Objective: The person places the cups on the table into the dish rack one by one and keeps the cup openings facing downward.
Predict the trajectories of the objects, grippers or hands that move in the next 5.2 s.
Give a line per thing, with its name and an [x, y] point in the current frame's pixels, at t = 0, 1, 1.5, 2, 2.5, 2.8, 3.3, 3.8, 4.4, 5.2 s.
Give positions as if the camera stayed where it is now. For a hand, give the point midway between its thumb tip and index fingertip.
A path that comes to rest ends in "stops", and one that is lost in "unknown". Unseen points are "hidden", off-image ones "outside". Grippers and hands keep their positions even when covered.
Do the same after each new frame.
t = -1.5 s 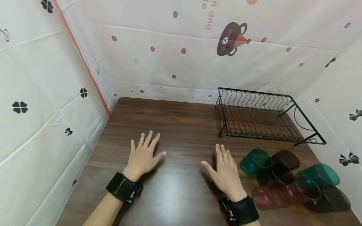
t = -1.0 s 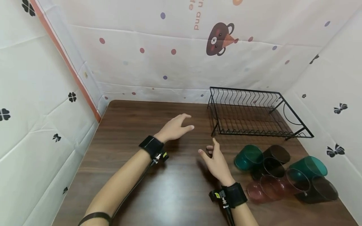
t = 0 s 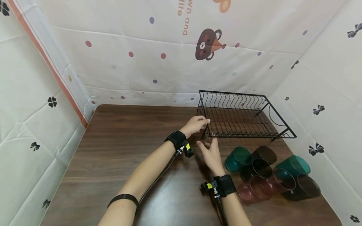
black wire dish rack: [240, 117] [223, 120] [205, 121] [188, 123] [171, 125] [165, 126] [169, 124] stops
left hand: [211, 123] [189, 122] [167, 126] [148, 129] [125, 127] [118, 130] [123, 128] [125, 126] [126, 126] [115, 122]
right hand: [207, 137] [185, 138] [163, 144] [147, 155] [153, 156] [158, 157] [164, 155] [165, 155] [167, 155] [204, 184]

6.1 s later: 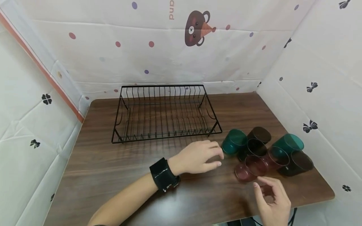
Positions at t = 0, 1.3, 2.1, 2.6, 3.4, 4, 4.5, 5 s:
pink translucent cup: [251, 169] [233, 168] [204, 161] [202, 161] [186, 163] [176, 164] [170, 164] [168, 162]
left hand: [222, 163] [215, 167] [204, 166] [200, 166] [186, 165] [170, 165] [164, 164] [164, 161]
right hand: [258, 182] [235, 176] [208, 172] [210, 171] [200, 173] [192, 178] [185, 166] [180, 166]

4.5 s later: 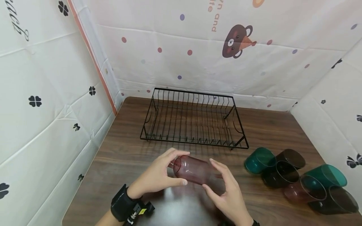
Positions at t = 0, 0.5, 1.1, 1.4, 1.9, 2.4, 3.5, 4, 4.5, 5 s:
pink translucent cup: [193, 170] [191, 168] [192, 165] [196, 164] [199, 165] [201, 167] [190, 149] [186, 141] [180, 127] [175, 116]
left hand: [189, 169] [189, 166] [195, 163] [201, 162] [206, 165] [208, 168] [195, 146] [190, 137] [184, 124] [177, 112]
right hand: [209, 176] [204, 174] [201, 173] [199, 173] [199, 174] [202, 175] [267, 164] [263, 163] stops

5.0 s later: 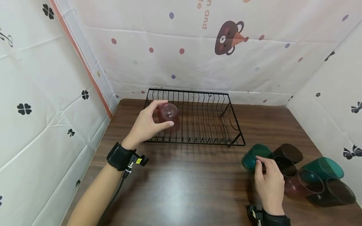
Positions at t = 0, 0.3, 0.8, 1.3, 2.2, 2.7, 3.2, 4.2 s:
pink translucent cup: [169, 117] [165, 112] [164, 107] [164, 104] [161, 100] stops
left hand: [171, 112] [168, 108] [167, 103] [166, 99] [164, 94] [162, 92] [162, 95] [162, 98]

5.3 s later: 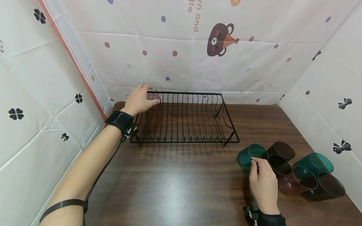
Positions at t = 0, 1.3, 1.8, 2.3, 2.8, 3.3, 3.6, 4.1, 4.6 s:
teal translucent cup: [252, 156] [249, 159] [248, 162] [242, 163] [238, 165] [232, 166] [225, 167] [208, 169] [199, 170]
left hand: [156, 94] [174, 109] [185, 120] [199, 141] [212, 164] [215, 167] [213, 168] [208, 173] [201, 177]
right hand: [255, 162] [253, 165] [253, 167] [249, 168] [244, 170] [240, 171] [231, 172] [212, 176] [201, 180]

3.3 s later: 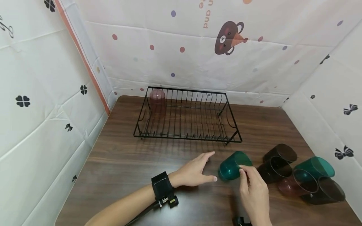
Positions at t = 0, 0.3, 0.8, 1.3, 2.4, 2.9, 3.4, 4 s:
teal translucent cup: [235, 166] [227, 166] [210, 167] [202, 167] [195, 166] [195, 165] [194, 166] [192, 164]
left hand: [218, 166] [215, 166] [210, 171] [203, 174] [199, 172] [198, 172] [193, 172] [189, 168]
right hand: [242, 171] [233, 171] [214, 174] [204, 178] [199, 165] stops

